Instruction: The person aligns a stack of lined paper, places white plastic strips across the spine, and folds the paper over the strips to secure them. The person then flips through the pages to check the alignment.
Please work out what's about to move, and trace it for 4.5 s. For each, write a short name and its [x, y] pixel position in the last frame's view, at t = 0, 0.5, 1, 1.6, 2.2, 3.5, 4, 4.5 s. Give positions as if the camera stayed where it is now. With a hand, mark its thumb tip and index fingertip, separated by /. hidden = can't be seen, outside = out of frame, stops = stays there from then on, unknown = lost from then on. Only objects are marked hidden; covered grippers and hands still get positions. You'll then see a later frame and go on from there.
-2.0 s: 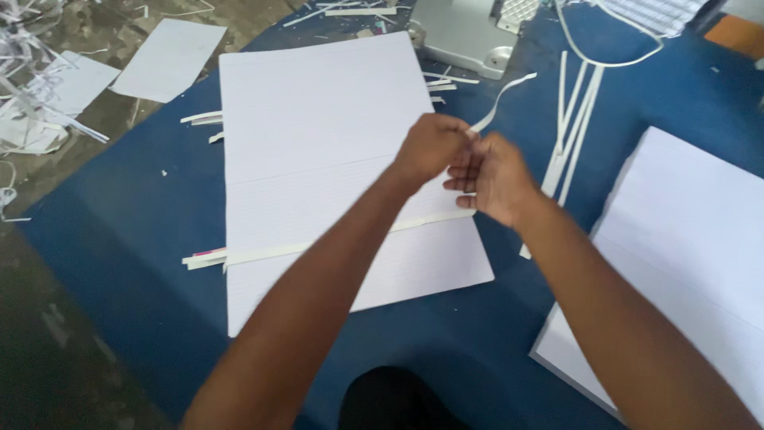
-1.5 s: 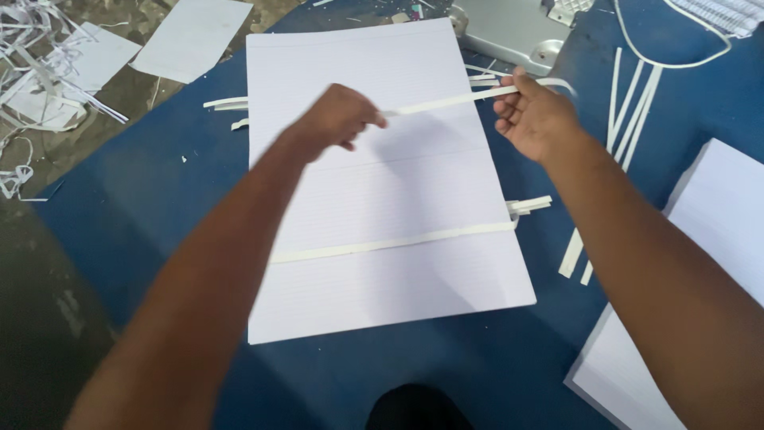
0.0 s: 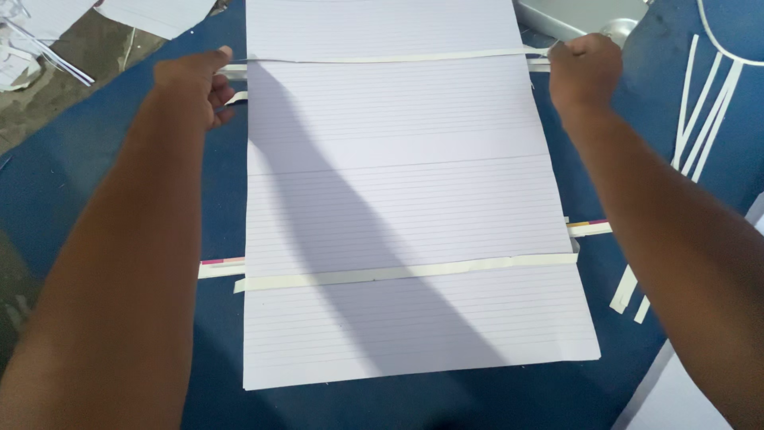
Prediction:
thin white strip: [394, 59] [391, 60] [391, 63] [433, 79] [457, 105] stops
stack of lined paper sheets: [698, 382] [698, 382] [698, 382] [698, 382] [698, 382] outside outside outside
left hand: [225, 55]/[216, 69] [307, 67]/[299, 49] [317, 86]/[293, 67] [340, 88]/[314, 65] [573, 222]/[548, 176] outside outside/[627, 398] outside/[617, 390]
right hand: [554, 49]/[560, 55] [503, 73]/[514, 54] [501, 82]/[510, 60] [548, 100]/[561, 70] outside outside outside outside

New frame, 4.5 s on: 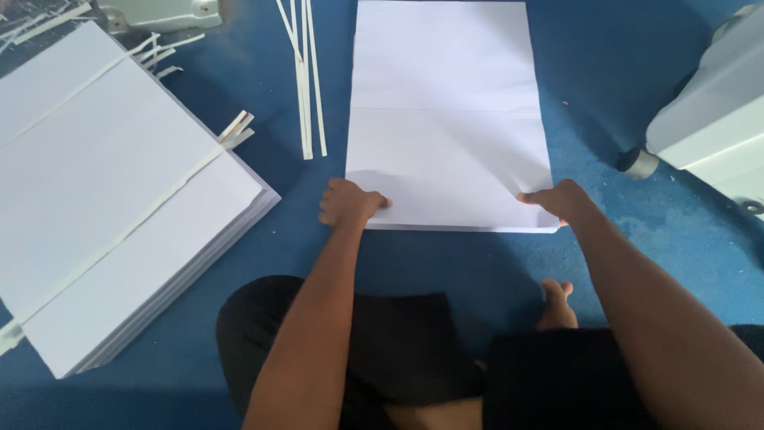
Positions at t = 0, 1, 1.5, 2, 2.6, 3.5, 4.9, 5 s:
left hand: [390, 202]/[339, 191] [362, 189]/[346, 191] [357, 194]/[341, 180] [362, 200]/[340, 182] [491, 209]/[489, 196] [534, 219]/[531, 213] [536, 210]/[533, 210] [536, 210]/[532, 210]
right hand: [520, 199]/[545, 204] [517, 200]/[550, 202] [521, 194]/[543, 198] [539, 190]/[546, 198] [555, 175]/[544, 196] [581, 170]/[559, 195] [573, 174]/[572, 197] [572, 175]/[569, 201]

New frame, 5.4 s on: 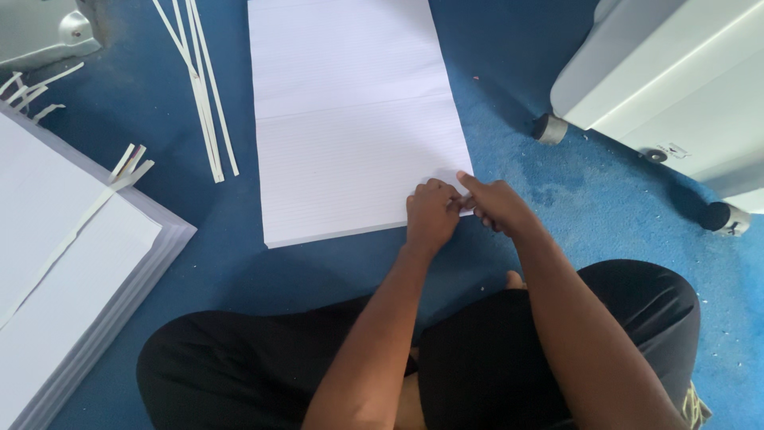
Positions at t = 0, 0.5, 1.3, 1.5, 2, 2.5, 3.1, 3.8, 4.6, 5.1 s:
left hand: [459, 204]/[459, 202] [450, 195]/[455, 190] [444, 179]/[447, 177] [437, 168]/[441, 165] [402, 121]/[419, 127] [374, 98]/[397, 103] [357, 90]/[383, 93] [376, 80]/[392, 90] [405, 87]/[390, 88] [402, 107]/[374, 69]
right hand: [464, 176]/[467, 210] [472, 191]/[480, 213] [471, 196]/[479, 219] [465, 197]/[482, 204] [445, 205]/[457, 213] [448, 210]/[457, 215] [446, 215]/[467, 219] [440, 212]/[464, 218] stops

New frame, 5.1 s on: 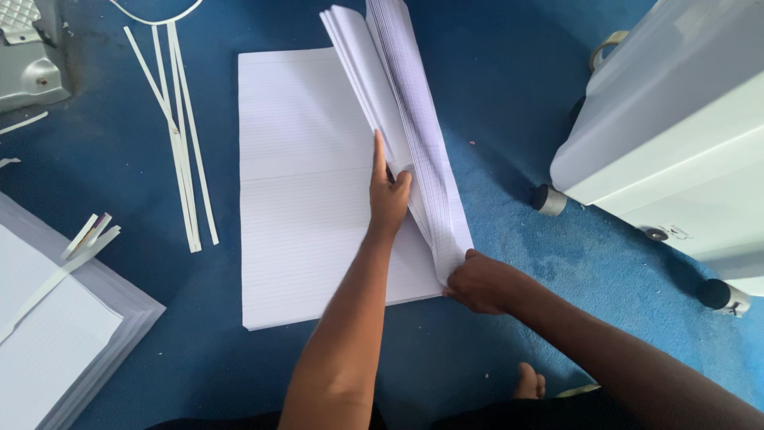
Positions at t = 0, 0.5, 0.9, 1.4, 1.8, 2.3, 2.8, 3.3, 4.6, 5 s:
left hand: [404, 175]/[375, 134] [403, 169]/[408, 150] [419, 161]/[406, 152] [415, 165]/[402, 146] [411, 170]/[415, 152] [422, 166]/[413, 153] [411, 171]/[388, 133] [425, 168]/[415, 154] [425, 168]/[416, 152] [414, 171]/[406, 142]

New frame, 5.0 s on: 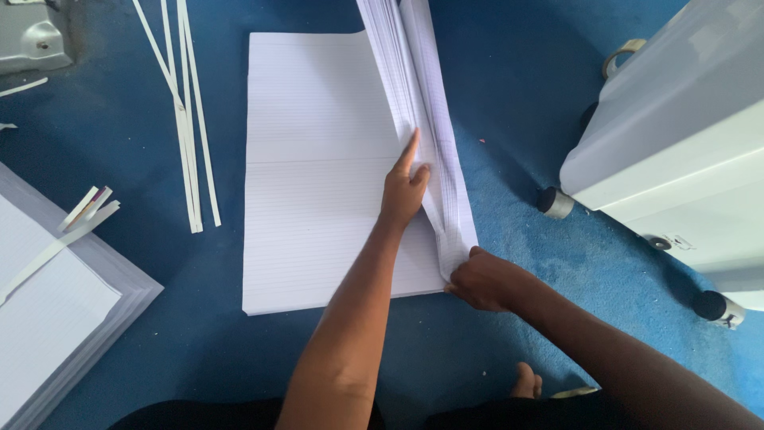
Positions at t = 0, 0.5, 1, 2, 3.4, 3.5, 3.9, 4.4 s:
left hand: [425, 166]/[419, 136] [442, 165]/[430, 149] [434, 165]/[428, 147] [441, 166]/[432, 151] [439, 166]/[431, 147] [434, 167]/[428, 140] [441, 163]/[435, 151] [444, 167]/[435, 151]

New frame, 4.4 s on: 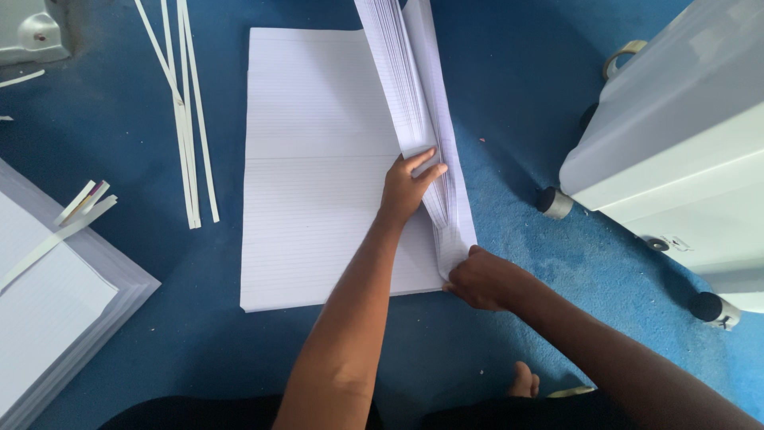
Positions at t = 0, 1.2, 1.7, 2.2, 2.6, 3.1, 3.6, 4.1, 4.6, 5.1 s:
left hand: [445, 167]/[435, 151] [436, 169]/[431, 144] [441, 163]/[434, 154] [439, 166]/[432, 155] [437, 162]/[434, 162] [439, 161]/[434, 168] [431, 160]/[435, 148] [450, 166]/[435, 148] [446, 167]/[434, 148] [431, 167]/[429, 134]

